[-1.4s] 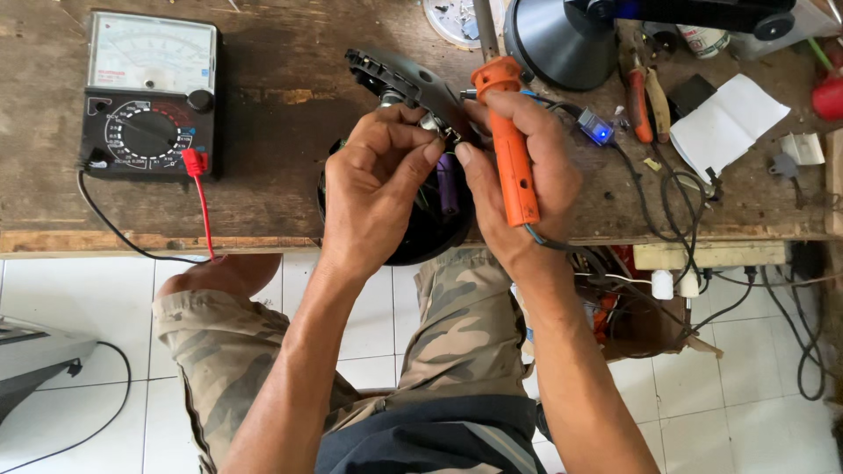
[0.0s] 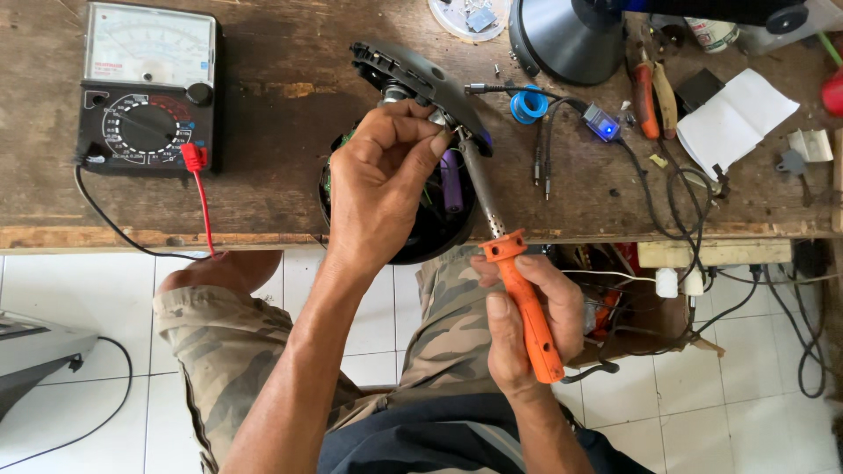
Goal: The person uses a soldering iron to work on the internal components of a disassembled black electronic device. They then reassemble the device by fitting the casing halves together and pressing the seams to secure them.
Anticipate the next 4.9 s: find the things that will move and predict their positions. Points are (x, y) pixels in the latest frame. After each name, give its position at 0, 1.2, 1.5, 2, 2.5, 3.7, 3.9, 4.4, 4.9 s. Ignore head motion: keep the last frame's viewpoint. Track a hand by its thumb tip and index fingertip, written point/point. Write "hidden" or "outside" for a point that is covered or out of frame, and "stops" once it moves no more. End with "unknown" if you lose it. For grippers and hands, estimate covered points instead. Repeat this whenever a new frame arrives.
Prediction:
orange-handled soldering iron: (506, 254) (507, 256) (505, 255) (506, 254) (570, 269) (563, 261) (562, 261) (566, 246) (549, 118)
right hand: (497, 299)/(525, 267) (498, 301)/(524, 268) (496, 300)/(523, 266) (498, 301)/(524, 266) (568, 328)/(599, 285) (562, 314)/(588, 275) (562, 313)/(587, 273) (549, 293)/(572, 261) (502, 168)/(540, 124)

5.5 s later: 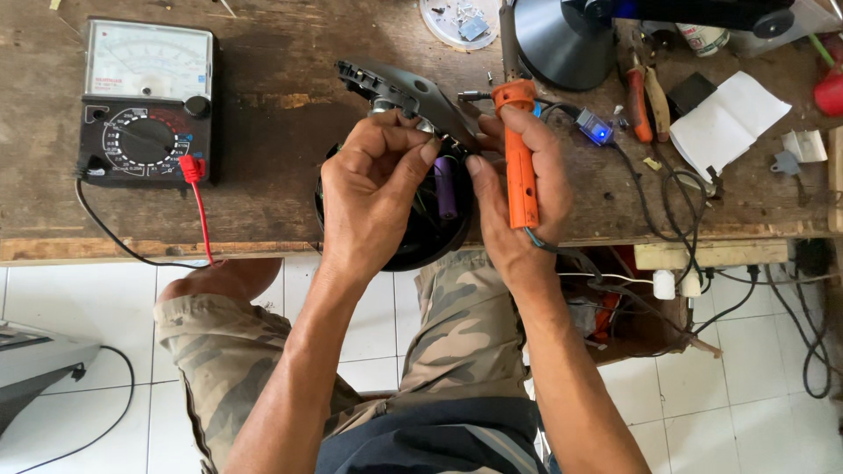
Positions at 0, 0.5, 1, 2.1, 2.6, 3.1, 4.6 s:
orange-handled soldering iron: (515, 108) (516, 108) (515, 107) (513, 104) (513, 103) (516, 102) (545, 224)
left hand: (431, 148)/(426, 151) (431, 151)/(426, 146) (432, 160)/(435, 148) (435, 159)/(411, 132) (432, 152)/(429, 157) (439, 151)/(440, 150) (437, 142)/(437, 148)
right hand: (475, 161)/(507, 115) (473, 159)/(507, 114) (474, 156)/(508, 113) (471, 153)/(505, 110) (469, 154)/(505, 108) (473, 153)/(509, 107) (568, 259)/(567, 230)

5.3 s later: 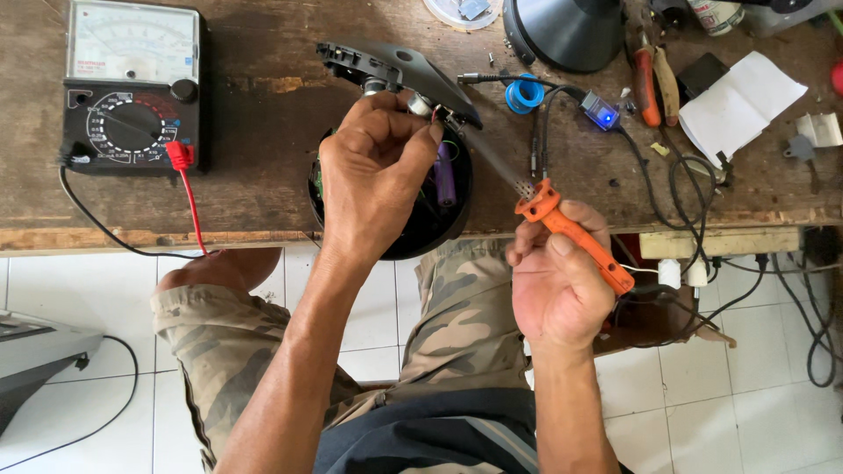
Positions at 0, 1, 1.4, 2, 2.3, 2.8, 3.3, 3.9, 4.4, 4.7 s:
orange-handled soldering iron: (541, 205) (541, 203) (541, 203) (542, 203) (540, 205) (634, 232) outside outside outside hidden
right hand: (556, 248)/(567, 213) (554, 244)/(570, 212) (552, 244)/(568, 213) (557, 244)/(568, 213) (556, 246)/(566, 216) (643, 275)/(659, 237) outside outside outside (737, 198)/(744, 182)

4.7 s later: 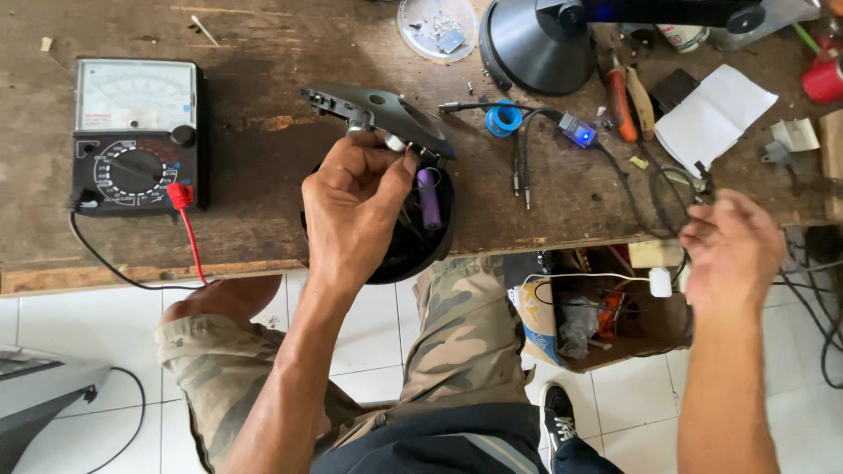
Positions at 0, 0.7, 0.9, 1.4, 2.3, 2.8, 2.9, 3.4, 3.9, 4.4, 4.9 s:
black speaker casing half with round recesses: (383, 118) (377, 130) (367, 140) (366, 159) (365, 165) (363, 189) (360, 195) (387, 174) (399, 167) (397, 170) (376, 196)
black bowl-shaped speaker shell with silver badge: (379, 215) (379, 215) (379, 215) (388, 206) (393, 219) (397, 230) (396, 234) (403, 233) (408, 231) (405, 228) (402, 240)
left hand: (408, 161)/(410, 171) (411, 191)/(409, 187) (405, 204)/(408, 198) (319, 266)/(281, 230) (322, 264)/(286, 214) (314, 199)/(315, 185) (315, 203)/(317, 188) (315, 223)/(317, 212) (326, 221)/(321, 223) (318, 217)/(321, 223) (326, 213)/(316, 219)
right hand: (712, 209)/(718, 194) (392, 158)/(407, 102) (354, 190)/(376, 109) (371, 217)/(383, 114) (386, 243)/(385, 100) (383, 279)/(388, 125) (386, 290)/(386, 132) (412, 259)/(421, 110) (425, 245)/(434, 108) (424, 247)/(434, 110) (402, 274)/(407, 131)

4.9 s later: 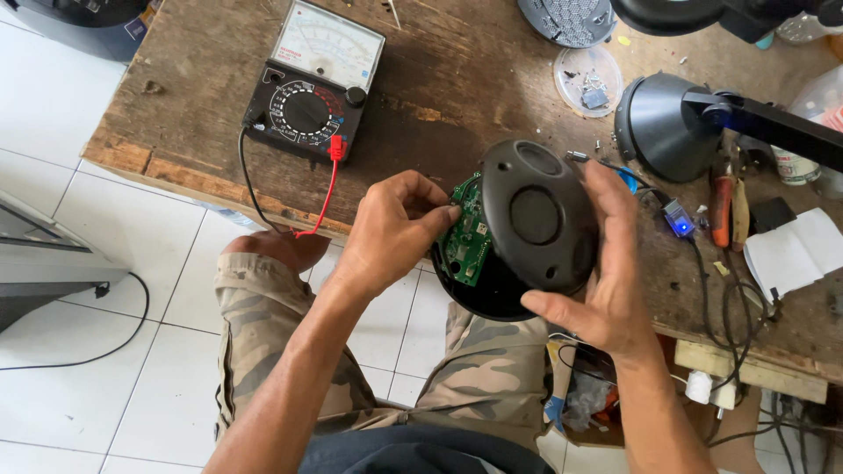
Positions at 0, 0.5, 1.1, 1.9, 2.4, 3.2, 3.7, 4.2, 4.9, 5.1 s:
black speaker casing half with round recesses: (537, 216) (503, 243) (515, 247) (552, 248) (568, 248) (555, 251) (570, 242) (575, 244) (555, 232) (575, 232)
black bowl-shaped speaker shell with silver badge: (498, 259) (489, 258) (498, 261) (523, 257) (529, 260) (528, 260) (537, 250) (541, 249) (518, 237) (528, 228)
left hand: (454, 211)/(443, 213) (437, 215)/(452, 218) (462, 211)/(466, 225) (498, 227)/(500, 245) (490, 232)/(497, 246) (496, 240)/(506, 246) (492, 262)/(521, 230) (509, 273)/(526, 234) (504, 281)/(506, 205) (524, 285)/(534, 209)
right hand: (534, 295)/(592, 171) (498, 327)/(536, 208) (511, 338)/(547, 214) (520, 335)/(584, 207) (529, 309)/(599, 211) (521, 320)/(597, 221) (538, 324)/(610, 216) (546, 323)/(614, 212) (525, 313)/(601, 205) (530, 308)/(611, 199)

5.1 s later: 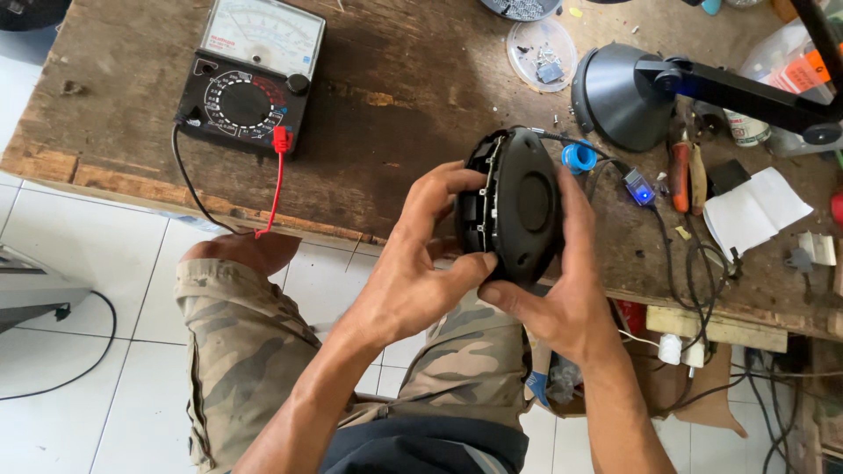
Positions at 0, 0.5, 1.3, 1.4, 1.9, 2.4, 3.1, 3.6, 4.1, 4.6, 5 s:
black bowl-shaped speaker shell with silver badge: (481, 207) (453, 176) (460, 205) (461, 205) (472, 189) (468, 188) (464, 204) (461, 208) (459, 213) (450, 214) (458, 217)
left hand: (480, 265)/(484, 187) (490, 249)/(563, 175) (439, 275)/(393, 174) (438, 275)/(392, 173) (445, 252)/(392, 165) (425, 236)/(379, 171) (412, 257)/(380, 178) (410, 267)/(377, 177) (408, 271)/(379, 183) (419, 237)/(376, 184) (427, 229)/(398, 182)
right hand: (488, 287)/(562, 172) (475, 255)/(501, 177) (516, 262)/(531, 205) (522, 256)/(535, 203) (532, 250)/(568, 191) (458, 281)/(464, 251) (439, 284)/(440, 259) (459, 304)/(460, 290) (548, 253)/(528, 222) (519, 238)/(516, 195) (521, 220)/(507, 184)

